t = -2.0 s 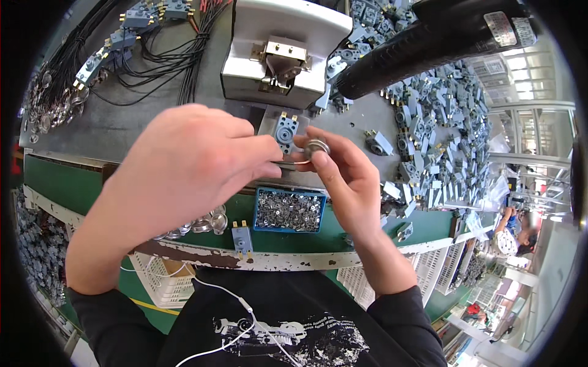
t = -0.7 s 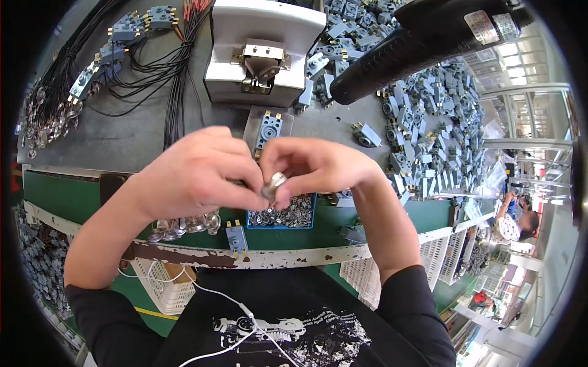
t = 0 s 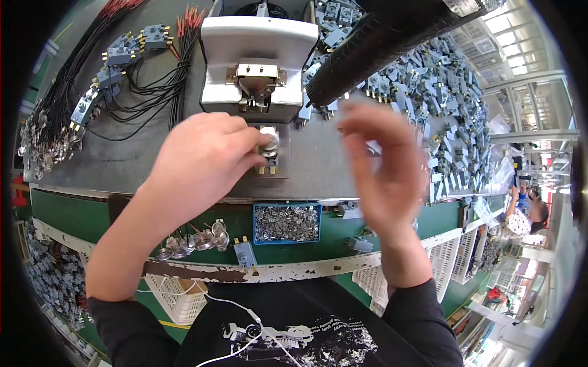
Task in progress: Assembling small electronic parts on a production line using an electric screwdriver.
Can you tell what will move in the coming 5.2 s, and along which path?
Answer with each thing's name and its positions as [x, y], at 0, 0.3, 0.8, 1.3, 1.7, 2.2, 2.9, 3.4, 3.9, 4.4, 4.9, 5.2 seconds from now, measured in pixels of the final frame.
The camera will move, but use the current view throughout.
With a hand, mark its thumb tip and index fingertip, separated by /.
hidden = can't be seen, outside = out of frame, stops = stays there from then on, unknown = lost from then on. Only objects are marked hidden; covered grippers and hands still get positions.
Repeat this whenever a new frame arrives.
black electric screwdriver: [386, 39] [386, 39] [398, 7] outside [380, 23] [381, 34] [337, 35] [320, 45] [397, 32] outside [418, 66] [425, 94]
left hand: [255, 167]/[257, 148] [257, 167]/[257, 152] [261, 168]/[258, 155] [264, 169]/[262, 155] [264, 169]/[260, 154] [264, 168]/[258, 154] [262, 167]/[255, 152] [263, 169]/[257, 151] [269, 235]/[273, 232] [274, 233]/[285, 227] [257, 166]/[257, 159] [265, 168]/[258, 155]
right hand: [346, 150]/[357, 114] outside outside outside [287, 10]/[289, 6] [276, 25]/[285, 23] [241, 52]/[262, 20] [223, 30]/outside outside outside [307, 47]/[323, 29] [321, 64]/[325, 50]

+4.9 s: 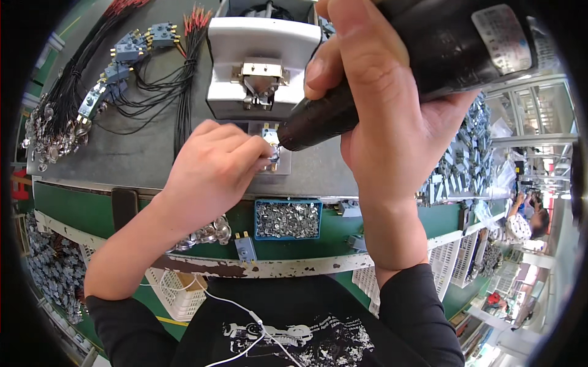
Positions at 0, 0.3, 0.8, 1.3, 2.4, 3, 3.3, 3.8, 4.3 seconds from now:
black electric screwdriver: [413, 69] [420, 95] [403, 93] [362, 62] [407, 74] [405, 80] [380, 86] [371, 80] [373, 79]
left hand: [260, 163]/[260, 157] [267, 165]/[261, 153] [270, 165]/[269, 139] [270, 163]/[269, 136] [270, 168]/[276, 142] [270, 164]/[273, 139] [269, 163]/[273, 136] [269, 166]/[273, 141] [265, 167]/[267, 140]
right hand: [310, 51]/[325, 35] [322, 67]/[326, 54] [346, 62]/[461, 29] [263, 80]/[269, 74] [340, 49]/outside [300, 89]/outside [269, 82]/outside [274, 91]/[281, 68] [475, 213]/[272, 49]

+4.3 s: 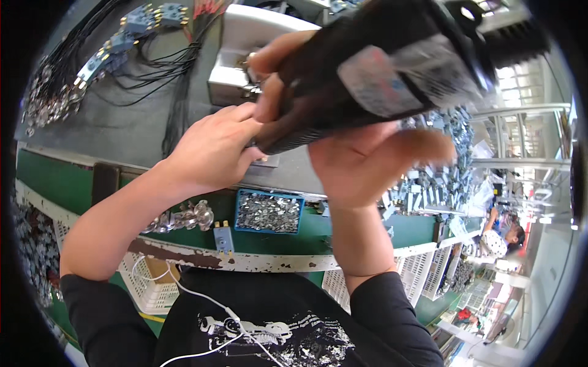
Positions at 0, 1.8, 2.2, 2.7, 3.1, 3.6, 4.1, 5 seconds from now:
black electric screwdriver: [377, 78] [406, 63] stops
metal disc capsule with black wire: hidden [207, 217] [207, 217] [207, 217] [241, 224] [263, 209] [293, 189] [267, 175]
left hand: [254, 157]/[260, 130] [213, 58]/[218, 48] [202, 84]/[201, 74] [163, 181]/[159, 174] [147, 194]/[148, 177] [170, 194]/[180, 187] [228, 185]/[233, 170] [232, 181]/[230, 171]
right hand: [469, 173]/[291, 37] [304, 28]/[301, 18] [317, 26]/outside [231, 198]/[211, 182] [191, 191]/[186, 189] [210, 196]/[204, 190] [267, 192]/[264, 172] [266, 182]/[256, 168]

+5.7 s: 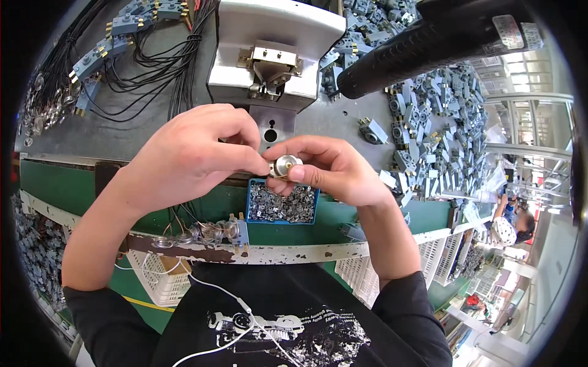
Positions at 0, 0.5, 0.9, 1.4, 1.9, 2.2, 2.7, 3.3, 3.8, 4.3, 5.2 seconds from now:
black electric screwdriver: [436, 44] [436, 44] [436, 44] [436, 44] [436, 44] [436, 44] [464, 64] outside [432, 33] [414, 38] [404, 34]
blue thermostat housing: [372, 131] [377, 134] [302, 155] [272, 139] stops
metal disc capsule with black wire: [286, 167] [259, 177] [256, 177] [255, 178] [263, 173] [278, 127] [283, 135] [275, 134] stops
left hand: [240, 167]/[255, 169] [240, 199]/[255, 183] [235, 196]/[247, 180] [237, 198]/[249, 179] [238, 192]/[253, 173] [257, 152]/[259, 133] [267, 150]/[264, 140] [269, 156]/[266, 141] [270, 156]/[270, 140] [268, 154]/[267, 141] [267, 151]/[268, 135]
right hand: [288, 172]/[266, 156] [377, 139]/[379, 120] [298, 158]/[285, 136] [270, 162]/[268, 124] [279, 158]/[279, 120] [360, 134]/[378, 100] outside outside outside [339, 7]/outside [301, 9]/outside

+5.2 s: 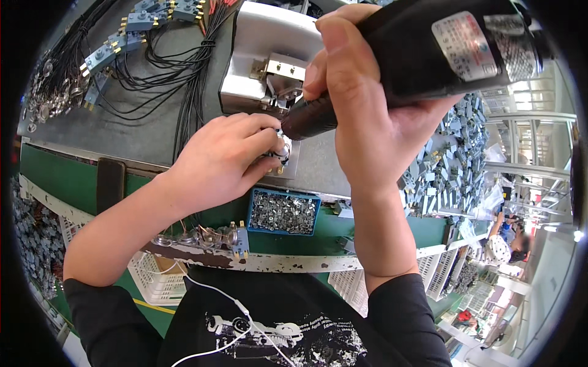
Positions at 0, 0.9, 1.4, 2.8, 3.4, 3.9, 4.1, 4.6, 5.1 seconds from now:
black electric screwdriver: [409, 62] [440, 76] [402, 9] [425, 137] [412, 127] [465, 141] [472, 87] [420, 16] [420, 16]
blue thermostat housing: [281, 150] [281, 150] [281, 150] [281, 150] [279, 160] [277, 168] [273, 162] hidden hidden
metal disc capsule with black wire: [281, 148] [280, 152] [280, 152] [280, 152] [279, 162] [278, 171] hidden hidden hidden
left hand: [269, 163]/[271, 148] [269, 226]/[268, 224] [276, 229]/[286, 222] [274, 167]/[274, 144] [278, 168]/[285, 139] [267, 183]/[285, 158] [254, 179]/[280, 151] [162, 63]/[165, 44] [177, 192]/[176, 184]
right hand: [315, 35]/[345, 19] [422, 33]/[420, 20] outside [343, 99]/[430, 65] [273, 138]/[303, 103] [445, 80]/[504, 37] [482, 92]/[537, 88] [407, 135]/[421, 121] [321, 192]/[310, 151]

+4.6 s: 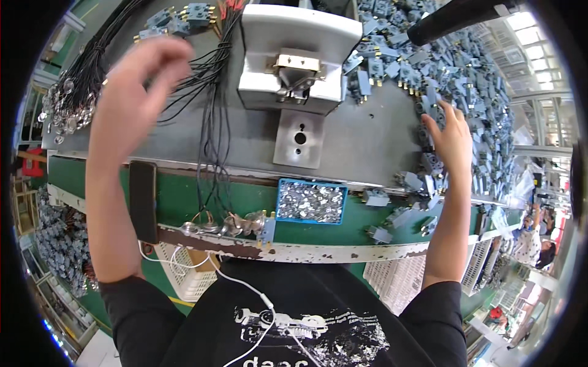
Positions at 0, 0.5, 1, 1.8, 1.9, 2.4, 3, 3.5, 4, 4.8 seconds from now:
blue thermostat housing: hidden [330, 171] [272, 235] hidden hidden hidden hidden [325, 159] [294, 140] [296, 135]
metal disc capsule with black wire: hidden hidden [230, 187] [239, 192] [238, 192] [238, 176] [236, 186] [281, 218] [277, 214] [281, 200]
left hand: [174, 70]/[175, 53] [201, 186]/[200, 179] [195, 157]/[186, 147] [205, 179]/[191, 170] [206, 178]/[193, 170] [201, 172]/[198, 167] [199, 159]/[199, 157] [226, 181]/[229, 174] [244, 192]/[242, 180] [252, 165]/[260, 148]
right hand: [428, 117]/[441, 101] [339, 176]/[325, 137] [277, 240]/[250, 220] [276, 256]/[256, 215] [272, 251]/[252, 202] [274, 238]/[259, 191] [264, 235]/[243, 193] [320, 176]/[321, 136] [315, 163]/[281, 142] [290, 222]/[286, 167]

